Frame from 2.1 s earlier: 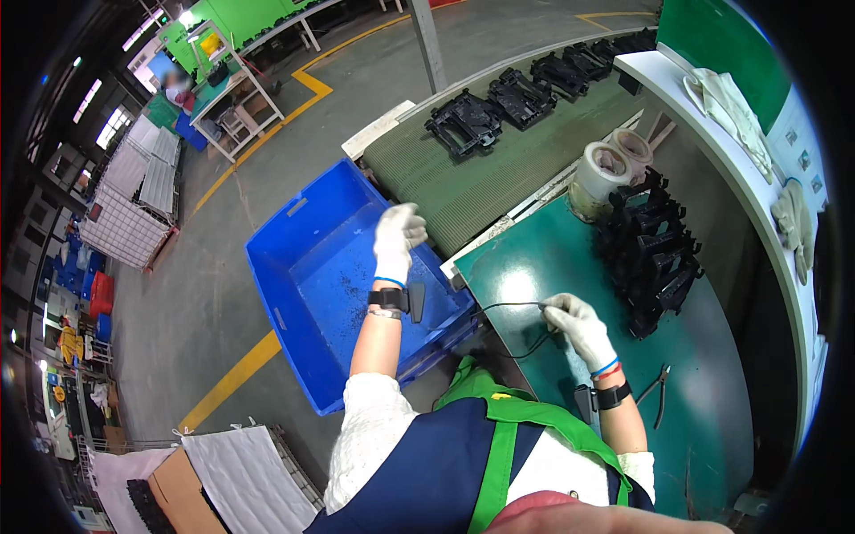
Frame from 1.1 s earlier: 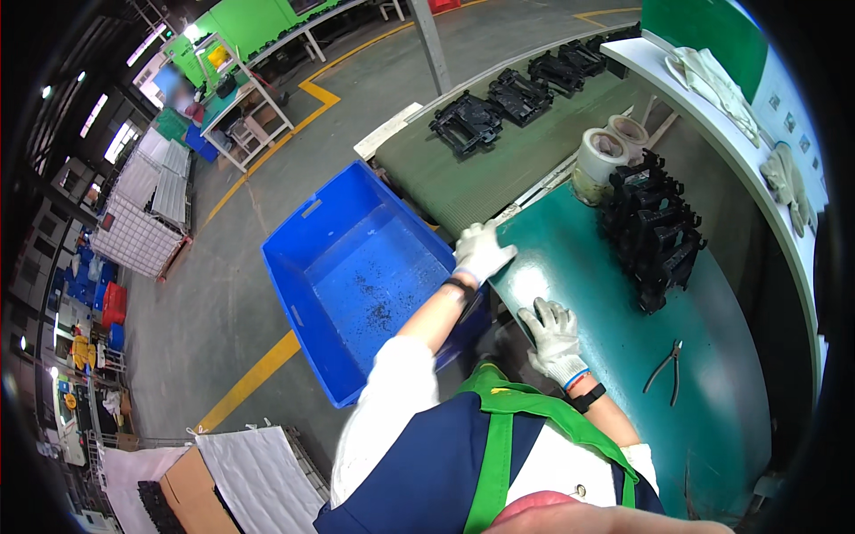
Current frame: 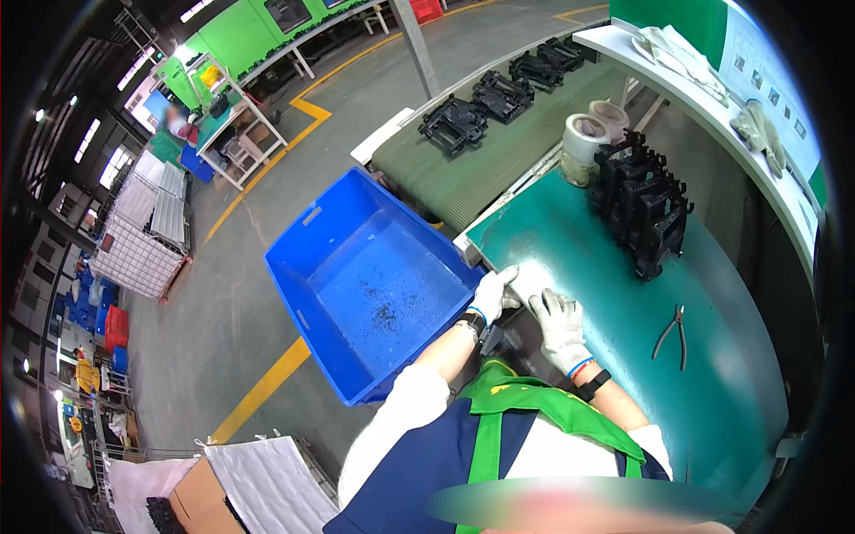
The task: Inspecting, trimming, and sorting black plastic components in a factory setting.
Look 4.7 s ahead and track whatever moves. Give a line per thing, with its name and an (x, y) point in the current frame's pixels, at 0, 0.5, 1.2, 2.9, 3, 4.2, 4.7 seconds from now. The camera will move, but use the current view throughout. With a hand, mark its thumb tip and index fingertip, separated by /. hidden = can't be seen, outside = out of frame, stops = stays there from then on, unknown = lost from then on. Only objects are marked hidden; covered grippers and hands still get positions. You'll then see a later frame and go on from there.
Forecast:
metal cutting pliers: (675, 332) (675, 332) (675, 332) (675, 332) (675, 332) (674, 335) (639, 316)
black plastic frame: (453, 124) (453, 124) (453, 124) (512, 223) (517, 226) (563, 251) (581, 251)
black plastic frame: (456, 132) (456, 132) (456, 132) (549, 262) (561, 269) (645, 306) (645, 306)
left hand: (510, 269)/(515, 271) (510, 281)/(512, 288) (418, 166)/(411, 164) (468, 264)/(479, 252) (471, 267)/(482, 255) (537, 240)/(536, 237) (541, 239)/(544, 232)
right hand: (543, 337)/(531, 304) (538, 334)/(532, 309) (554, 330)/(556, 309) (555, 282)/(564, 262) (567, 295)/(576, 274) (661, 351)/(686, 337) (635, 331)/(651, 299)

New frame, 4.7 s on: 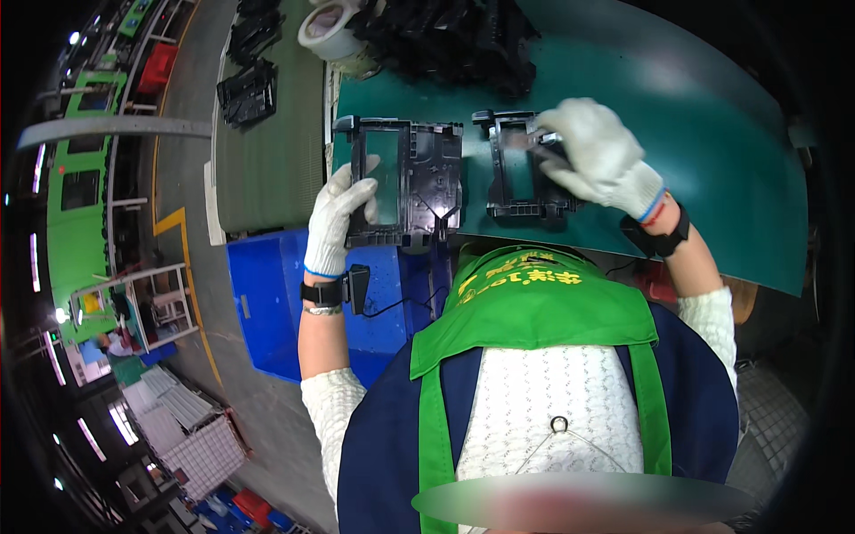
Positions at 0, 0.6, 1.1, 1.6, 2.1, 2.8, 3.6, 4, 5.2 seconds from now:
metal cutting pliers: (550, 144) (486, 167) (451, 123) (423, 121) (463, 181) (471, 174) (690, 172) (676, 123) (546, 160)
black plastic frame: (403, 182) (404, 186) (373, 186) (384, 162) (396, 192) (395, 194) (573, 141) (573, 38) (523, 35)
black plastic frame: (532, 166) (532, 166) (532, 166) (532, 166) (532, 166) (532, 166) (663, 133) (651, 86) (556, 43)
left hand: (373, 179)/(375, 160) (369, 187)/(369, 160) (374, 189)/(361, 158) (404, 180)/(378, 151) (441, 200)/(418, 164) (438, 199)/(415, 167) (571, 164)/(545, 100) (567, 27)/(554, 5) (544, 166)/(538, 152)
right hand: (559, 161)/(548, 117) (523, 170)/(508, 139) (476, 147)/(478, 109) (445, 146)/(456, 118) (445, 186)/(465, 209) (493, 214)/(492, 190) (641, 206)/(647, 159) (625, 140)/(637, 101) (552, 180)/(537, 153)

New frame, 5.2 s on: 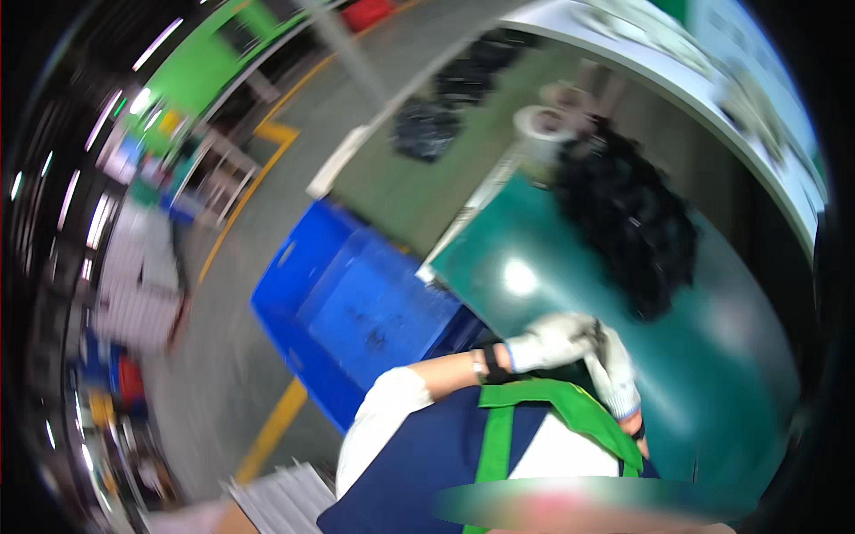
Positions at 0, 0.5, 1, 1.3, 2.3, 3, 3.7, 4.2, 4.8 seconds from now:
metal cutting pliers: (597, 340) (579, 316) (567, 300) (512, 273) (498, 263) (512, 263) (412, 252) (525, 288) (531, 300)
left hand: (589, 341)/(591, 329) (565, 335)/(570, 326) (468, 244)/(475, 243) (342, 184)/(352, 177) (416, 148)/(432, 141) (490, 151)/(488, 137) (486, 145)/(484, 138) (322, 154)/(331, 154) (428, 181)/(430, 184)
right hand: (587, 355)/(590, 329) (571, 336)/(568, 317) (550, 321)/(550, 302) (498, 292)/(495, 266) (462, 293)/(471, 260) (469, 289)/(476, 262) (421, 298)/(424, 264) (514, 311)/(510, 298) (520, 323)/(516, 313)

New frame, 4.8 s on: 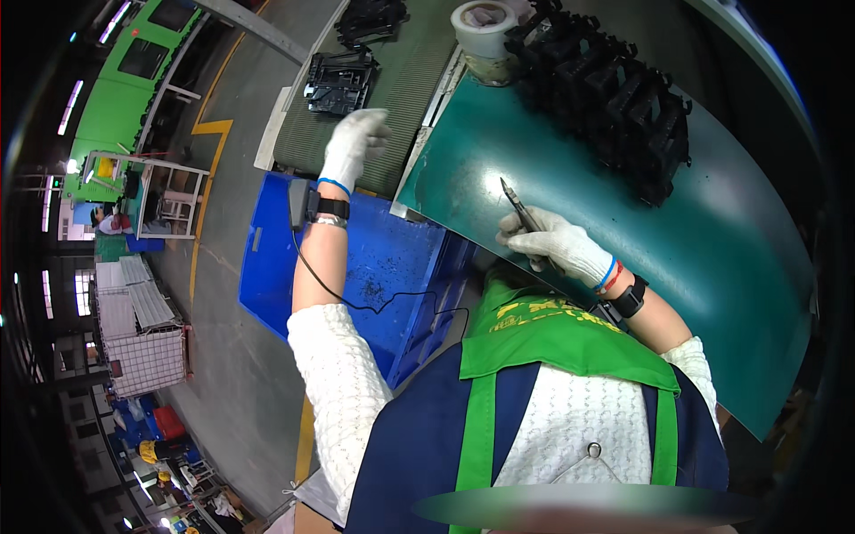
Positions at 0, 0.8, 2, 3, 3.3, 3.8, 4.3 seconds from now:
metal cutting pliers: (521, 212) (544, 218) (454, 233) (590, 187) (621, 207) (611, 218) (593, 219)
black plastic frame: (341, 81) (341, 81) (341, 81) (341, 81) (341, 81) (341, 81) (303, 76)
black plastic frame: (342, 89) (342, 89) (342, 89) (342, 89) (342, 89) (342, 89) (303, 80)
left hand: (374, 110)/(378, 113) (482, 224)/(476, 211) (520, 152)/(514, 142) (466, 118)/(469, 119) (308, 118)/(318, 118) (317, 130)/(318, 132) (365, 119)/(355, 99)
right hand: (514, 242)/(507, 230) (529, 241)/(520, 226) (471, 251)/(447, 218) (571, 209)/(567, 184) (607, 207)/(600, 195) (592, 220)/(594, 202) (578, 214)/(579, 203)

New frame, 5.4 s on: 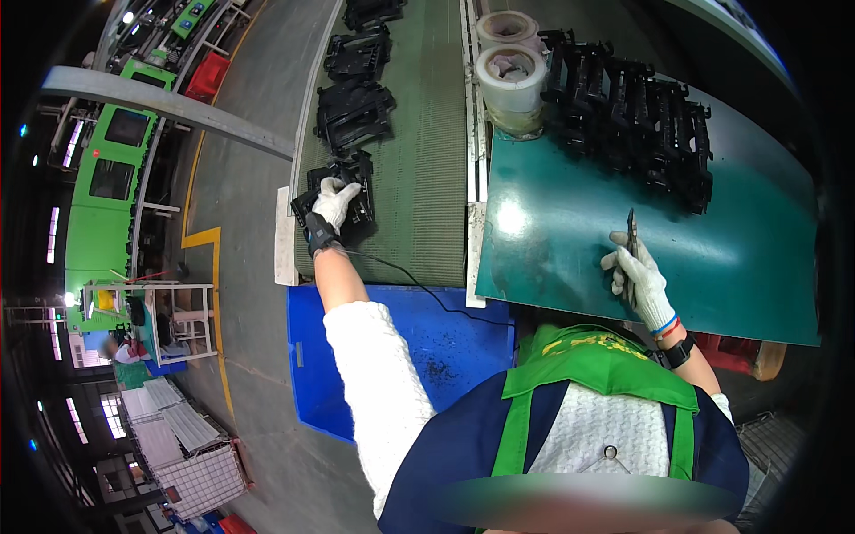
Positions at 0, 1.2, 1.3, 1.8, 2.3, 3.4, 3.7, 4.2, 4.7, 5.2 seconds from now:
metal cutting pliers: (632, 247) (608, 394) (594, 375) (627, 356) (672, 331) (665, 276) (685, 272) (726, 244) (726, 244) (750, 226)
black plastic frame: (335, 198) (586, 265) (605, 268) (630, 258) (635, 253) (555, 211) (584, 213) (592, 209) stops
black plastic frame: (343, 203) (622, 252) (639, 256) (667, 271) (679, 284) (693, 277) (686, 274) (730, 282) (764, 292) (768, 283)
left hand: (363, 185)/(342, 178) (610, 259)/(568, 253) (626, 264)/(585, 255) (646, 236)/(601, 226) (651, 231)/(598, 221) (558, 174)/(520, 176) (596, 186)/(565, 180) (653, 243)/(664, 223) (676, 249)/(697, 228) (667, 247)/(677, 217)
right hand: (618, 252)/(614, 237) (616, 379)/(608, 376) (611, 360)/(600, 356) (637, 343)/(635, 338) (664, 335)/(665, 321) (673, 280)/(664, 270) (695, 277)/(684, 271) (727, 262)/(723, 230) (737, 256)/(722, 235) (740, 243)/(740, 211)

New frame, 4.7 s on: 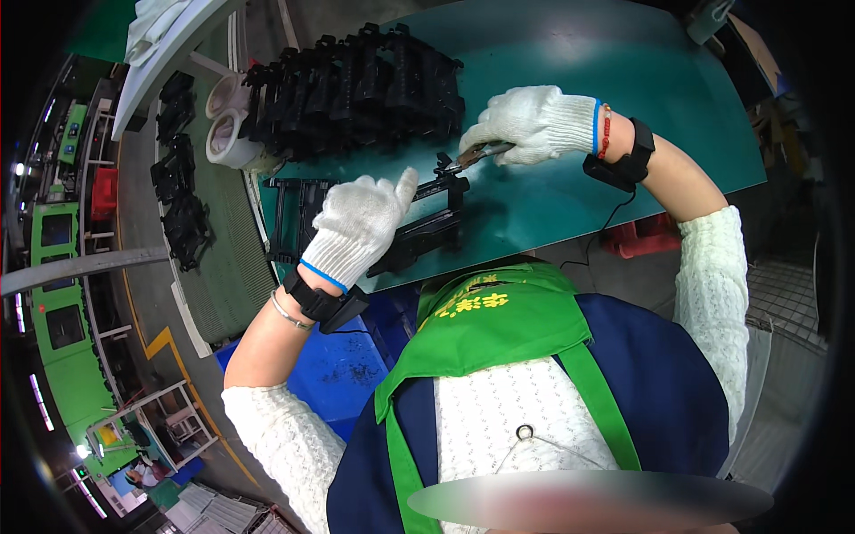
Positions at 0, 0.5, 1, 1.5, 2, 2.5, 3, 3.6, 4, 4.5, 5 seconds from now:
metal cutting pliers: (481, 154) (495, 115) (466, 177) (484, 146) (442, 261) (533, 216) (602, 175) (518, 119) (501, 106) (511, 102) (520, 67)
black plastic frame: (307, 222) (307, 222) (307, 222) (307, 222) (307, 222) (303, 218) (411, 218) (456, 73) (442, 72) (443, 63) (416, 76)
black plastic frame: (418, 220) (411, 212) (358, 190) (375, 188) (421, 212) (482, 193) (567, 141) (497, 86) (481, 76) (482, 73) (468, 76)
left hand: (385, 208)/(406, 171) (368, 215)/(370, 179) (339, 219)/(341, 205) (359, 218)/(361, 205) (406, 225)/(408, 218) (283, 221)/(266, 203) (384, 219)/(363, 151) (437, 57)/(420, 30) (442, 67)/(426, 65) (443, 50)/(426, 56) (423, 57)/(401, 68)
right hand: (506, 156)/(473, 147) (489, 143)/(468, 111) (470, 189)/(458, 161) (474, 177)/(474, 152) (464, 271)/(437, 249) (523, 251)/(511, 224) (566, 199)/(574, 167) (499, 136)/(502, 109) (486, 123)/(487, 97) (492, 119)/(494, 93) (501, 85)/(494, 67)

